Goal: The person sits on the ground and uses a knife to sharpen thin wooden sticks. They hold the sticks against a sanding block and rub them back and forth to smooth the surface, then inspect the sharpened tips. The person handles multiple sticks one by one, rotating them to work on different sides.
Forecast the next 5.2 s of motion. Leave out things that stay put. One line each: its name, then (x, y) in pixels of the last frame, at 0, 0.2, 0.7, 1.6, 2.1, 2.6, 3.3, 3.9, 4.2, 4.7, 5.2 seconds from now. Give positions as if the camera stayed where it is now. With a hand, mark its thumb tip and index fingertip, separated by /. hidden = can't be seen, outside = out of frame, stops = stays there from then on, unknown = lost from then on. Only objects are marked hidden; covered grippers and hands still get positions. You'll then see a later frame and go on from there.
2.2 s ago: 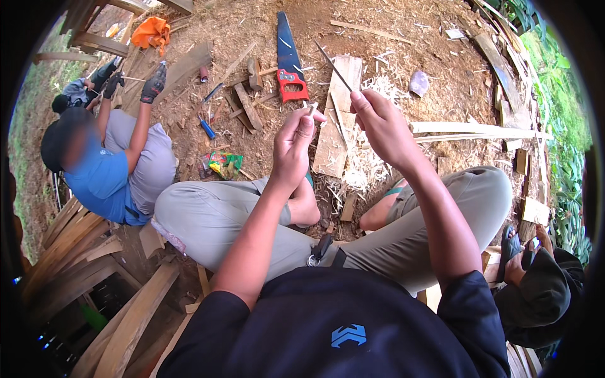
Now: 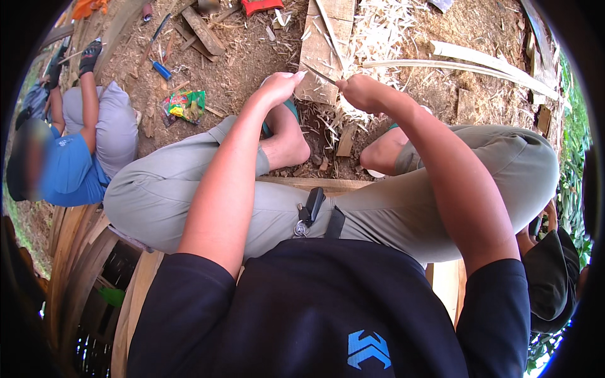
curved knife with wooden handle: (335, 83) (335, 83) (329, 83) (334, 69) (339, 82) (334, 88) (334, 90) (323, 84) (326, 99) (348, 3) outside
thin wooden stick: (302, 75) (303, 74) (305, 74) (302, 76) (302, 75) (304, 75) (303, 76) (303, 77) (302, 77) (290, 42) (287, 41)
left hand: (302, 73)/(296, 80) (302, 73)/(297, 79) (304, 74)/(299, 80) (303, 77)/(295, 90) (303, 77)/(295, 89) (306, 76)/(296, 85) (305, 75)/(296, 85) (306, 77)/(297, 91) (305, 77)/(295, 90) (296, 45)/(302, 32) (294, 31)/(302, 26)
right hand: (337, 81)/(355, 102) (337, 81)/(352, 98) (328, 92)/(342, 100) (331, 75)/(345, 85) (344, 88)/(357, 101) (335, 89)/(348, 99) (335, 88)/(349, 100) (345, 92)/(354, 103) (331, 109)/(339, 112) (353, 13)/(366, 12) (324, 14)/(335, 8)

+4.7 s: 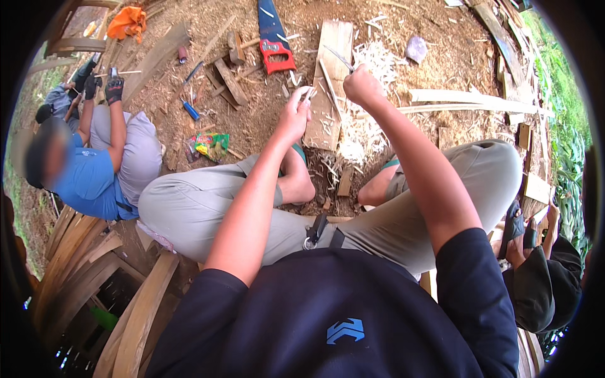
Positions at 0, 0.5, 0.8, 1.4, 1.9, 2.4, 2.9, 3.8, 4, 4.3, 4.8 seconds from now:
thin wooden stick: (306, 97) (304, 96) (306, 102) (315, 88) (319, 99) (322, 104) (320, 104) (324, 136) (324, 133) (319, 119) (342, 127)
thin wooden stick: (330, 89) (330, 89) (332, 87) (310, 93) (308, 112) (309, 129) (307, 129) (229, 265) (242, 246) (247, 194) (358, 99)
left hand: (311, 101)/(315, 90) (310, 89)/(316, 85) (309, 82)/(311, 84) (318, 90)/(316, 86) (326, 101)/(322, 99) (329, 106)/(323, 104) (326, 105)/(319, 103) (318, 89)/(320, 86) (318, 88)/(320, 85) (308, 75)/(312, 76) (341, 94)/(342, 94)
right hand: (354, 75)/(364, 73) (333, 75)/(341, 70) (335, 82)/(340, 77) (326, 94)/(324, 86) (327, 105)/(327, 99) (327, 110)/(328, 102) (324, 107)/(327, 104) (319, 125)/(325, 125) (323, 122)/(329, 118) (537, 168)/(534, 155) (426, 240)/(425, 240)

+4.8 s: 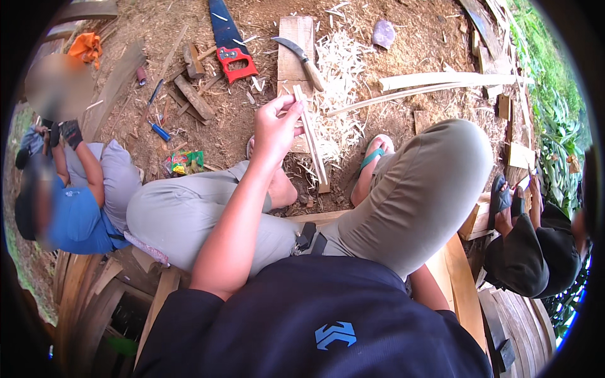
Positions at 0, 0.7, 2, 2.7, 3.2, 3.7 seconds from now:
thin wooden stick: (308, 135) (321, 158) (248, 141) (256, 94) (281, 81) (241, 78)
thin wooden stick: (313, 135) (326, 158) (258, 139) (279, 90) (291, 79) (302, 101)
left hand: (301, 103)/(303, 100) (312, 120)/(311, 114) (259, 167)/(260, 158) (275, 118)/(277, 106) (293, 104)/(292, 99) (265, 94)/(267, 93)
right hand: (412, 219)/(411, 218) (488, 170)/(492, 160) (240, 140)/(249, 124) (271, 84)/(275, 78) (289, 84)/(286, 77) (299, 98)/(303, 92)

